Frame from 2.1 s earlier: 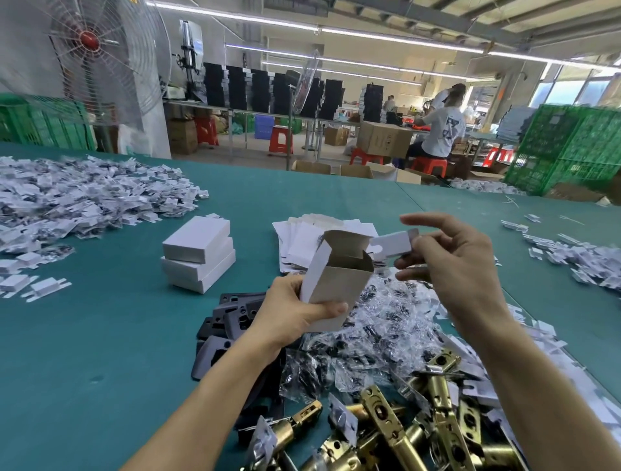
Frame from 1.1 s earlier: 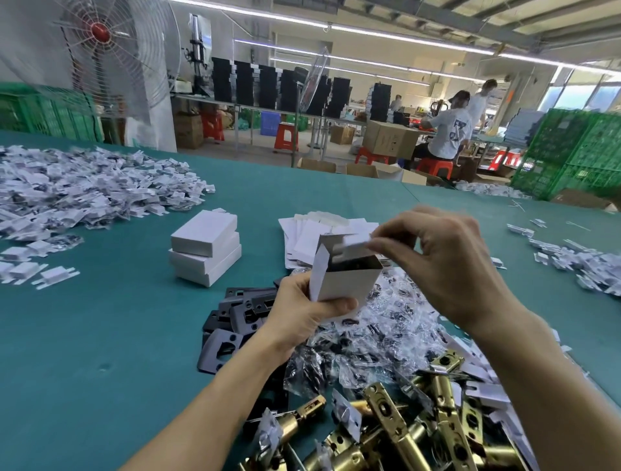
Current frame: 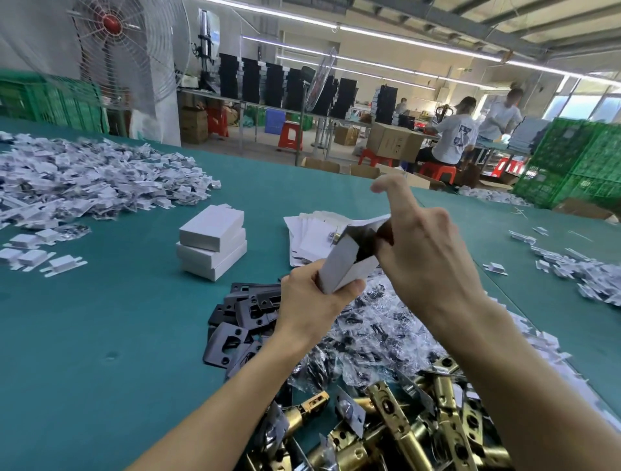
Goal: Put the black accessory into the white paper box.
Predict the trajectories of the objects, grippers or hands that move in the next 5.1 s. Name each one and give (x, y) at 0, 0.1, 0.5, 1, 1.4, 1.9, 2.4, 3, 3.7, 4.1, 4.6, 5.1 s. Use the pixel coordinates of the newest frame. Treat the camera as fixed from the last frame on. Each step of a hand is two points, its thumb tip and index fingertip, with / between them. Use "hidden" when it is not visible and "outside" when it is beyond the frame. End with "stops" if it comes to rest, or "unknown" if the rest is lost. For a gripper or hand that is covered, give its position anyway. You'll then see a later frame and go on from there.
white paper box: (349, 258) (350, 259) (348, 267) (336, 251) (347, 251) (345, 255) (289, 223) (289, 215) (312, 241) (326, 251) stops
black strike plate: hidden hidden hidden hidden hidden hidden hidden hidden (365, 283) (398, 290) (369, 292) (381, 276)
left hand: (363, 280)/(355, 283) (362, 283)/(353, 288) (357, 288)/(350, 280) (349, 276)/(341, 261) (356, 271)/(337, 259) (353, 273)/(342, 262) (297, 233)/(283, 230) (299, 225)/(282, 225) (318, 253)/(305, 240) (331, 265)/(321, 248) (332, 266)/(321, 248) (335, 265)/(327, 249)
right hand: (384, 233)/(370, 187) (384, 236)/(365, 179) (368, 262)/(353, 195) (347, 247)/(329, 178) (373, 231)/(351, 174) (384, 231)/(348, 175) (320, 310)/(318, 306) (246, 373)/(256, 328) (371, 298)/(368, 281) (397, 267)/(401, 272) (377, 307)/(378, 293) (383, 268)/(386, 267)

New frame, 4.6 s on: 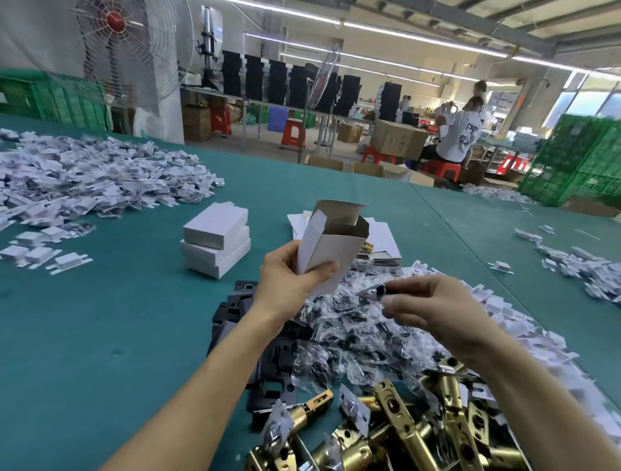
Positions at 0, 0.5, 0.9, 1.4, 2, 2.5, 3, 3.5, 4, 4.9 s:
white paper box: (332, 249) (334, 249) (356, 273) (355, 260) (353, 263) (325, 237) (332, 260) (359, 274) (364, 270) (358, 296)
black strike plate: (374, 290) (386, 274) (379, 238) (359, 230) hidden hidden hidden hidden hidden hidden
small clear bag of screws: hidden hidden hidden hidden hidden hidden (380, 241) (362, 235) (361, 245) hidden
left hand: (337, 264)/(325, 246) (340, 264)/(331, 247) (356, 291)/(358, 270) (357, 284)/(359, 254) (360, 282)/(355, 254) (332, 248)/(319, 238) (345, 263)/(332, 254) (365, 280)/(361, 260) (371, 282)/(366, 261) (373, 295)/(370, 271)
right hand: (382, 306)/(383, 291) (389, 267)/(391, 266) (390, 225)/(382, 223) (361, 208)/(358, 203) (364, 232)/(350, 233) (305, 362)/(314, 332) (379, 251)/(392, 231) (370, 240)/(378, 237) (371, 237)/(375, 248) (356, 282)/(345, 271)

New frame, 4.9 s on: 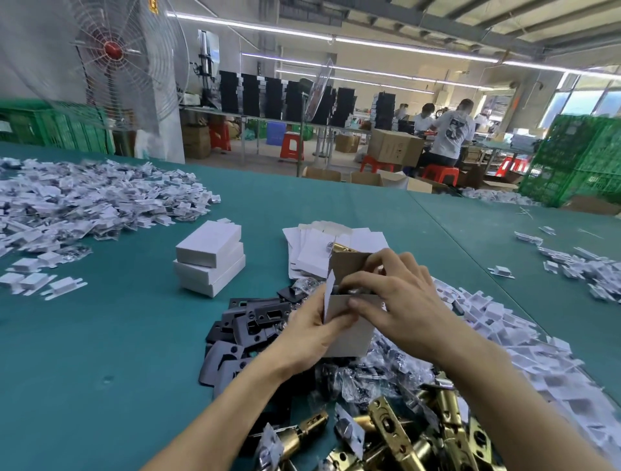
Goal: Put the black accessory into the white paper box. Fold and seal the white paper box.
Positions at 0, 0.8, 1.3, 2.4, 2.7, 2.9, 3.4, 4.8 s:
white paper box: (349, 311) (346, 318) (346, 320) (349, 318) (348, 320) (344, 319) (360, 271) (214, 225)
left hand: (364, 309)/(361, 284) (358, 303)/(342, 287) (359, 302)/(352, 292) (353, 285)/(334, 270) (341, 284)/(341, 275) (346, 296)/(341, 284) (336, 263)/(331, 259) (265, 232)/(251, 212)
right hand: (346, 297)/(336, 285) (361, 304)/(367, 270) (371, 297)/(360, 292) (367, 293)/(368, 282) (365, 301)/(361, 289) (358, 313)/(354, 296) (394, 276)/(396, 258) (359, 291)/(353, 293)

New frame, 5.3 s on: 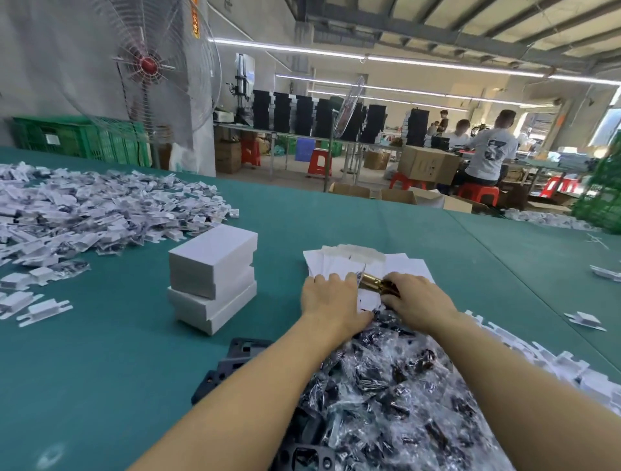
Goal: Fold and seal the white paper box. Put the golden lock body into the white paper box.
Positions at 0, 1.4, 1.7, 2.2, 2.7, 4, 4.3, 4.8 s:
white paper box: (342, 270) (354, 256) (379, 321) (405, 351) (374, 426) (372, 433) (366, 452) (369, 461)
golden lock latch body: (377, 285) (401, 307) stops
left hand: (372, 306)/(347, 282) (283, 246)/(289, 273) (299, 298)/(307, 299) (440, 424)/(376, 265) (378, 386)/(385, 313) (413, 376)/(374, 317) (421, 388)/(371, 314) (432, 388)/(372, 296)
right hand: (385, 294)/(384, 283) (432, 234)/(408, 248) (422, 311)/(421, 299) (427, 351)/(410, 347) (413, 353)/(417, 287) (446, 332)/(449, 326) (434, 348)/(419, 338) (426, 341)/(435, 349)

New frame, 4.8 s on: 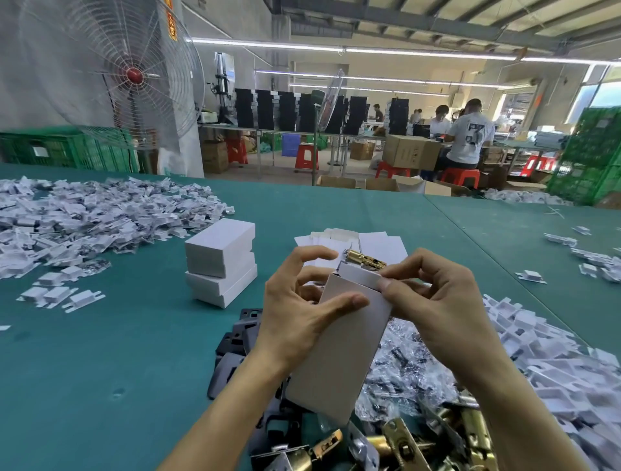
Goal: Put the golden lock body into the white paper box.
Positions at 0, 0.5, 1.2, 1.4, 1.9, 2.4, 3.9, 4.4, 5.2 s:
white paper box: (340, 345) (332, 352) (344, 292) (351, 291) (355, 290) (337, 290) (255, 242) (353, 289) (354, 303)
golden lock latch body: (305, 456) (305, 456) (305, 456) (305, 456) (305, 456) (305, 456) (325, 348) (419, 259) (380, 278)
left hand: (374, 297)/(339, 250) (349, 269)/(346, 264) (357, 324)/(332, 243) (360, 322)/(345, 246) (367, 321)/(349, 232) (368, 304)/(345, 253) (293, 242)/(247, 233) (377, 339)/(349, 270) (387, 330)/(359, 269)
right hand: (379, 281)/(382, 282) (359, 310)/(357, 284) (358, 274)/(359, 278) (373, 272)/(374, 277) (368, 278)/(370, 286) (343, 292)/(337, 271) (350, 346)/(337, 339) (433, 240)/(454, 224) (386, 262)/(376, 283)

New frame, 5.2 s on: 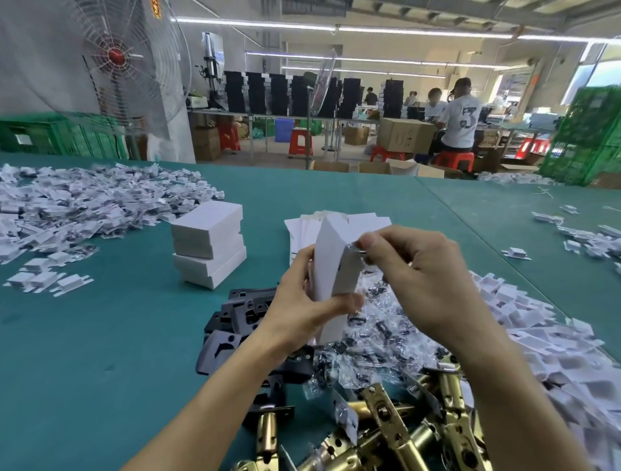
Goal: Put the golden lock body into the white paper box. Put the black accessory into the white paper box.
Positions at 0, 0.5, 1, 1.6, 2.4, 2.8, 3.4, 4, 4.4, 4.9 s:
white paper box: (336, 277) (328, 274) (330, 263) (329, 259) (340, 264) (336, 262) (347, 266) (331, 245) (250, 215) (242, 212)
white plastic insert: hidden hidden hidden hidden (360, 224) (375, 231) hidden hidden hidden hidden
left hand: (366, 301)/(342, 245) (369, 302)/(357, 252) (345, 271)/(348, 251) (354, 291)/(353, 265) (370, 298)/(368, 264) (364, 290)/(359, 266) (359, 293)/(343, 257) (343, 277)/(333, 254) (265, 218)/(248, 227) (250, 206)/(245, 215)
right hand: (364, 234)/(356, 256) (465, 293)/(443, 285) (474, 295)/(448, 278) (468, 278)/(464, 280) (342, 251)/(343, 218) (380, 240)/(349, 219) (374, 230)/(375, 207) (373, 219)/(366, 178) (276, 303)/(263, 290) (310, 256)/(305, 261)

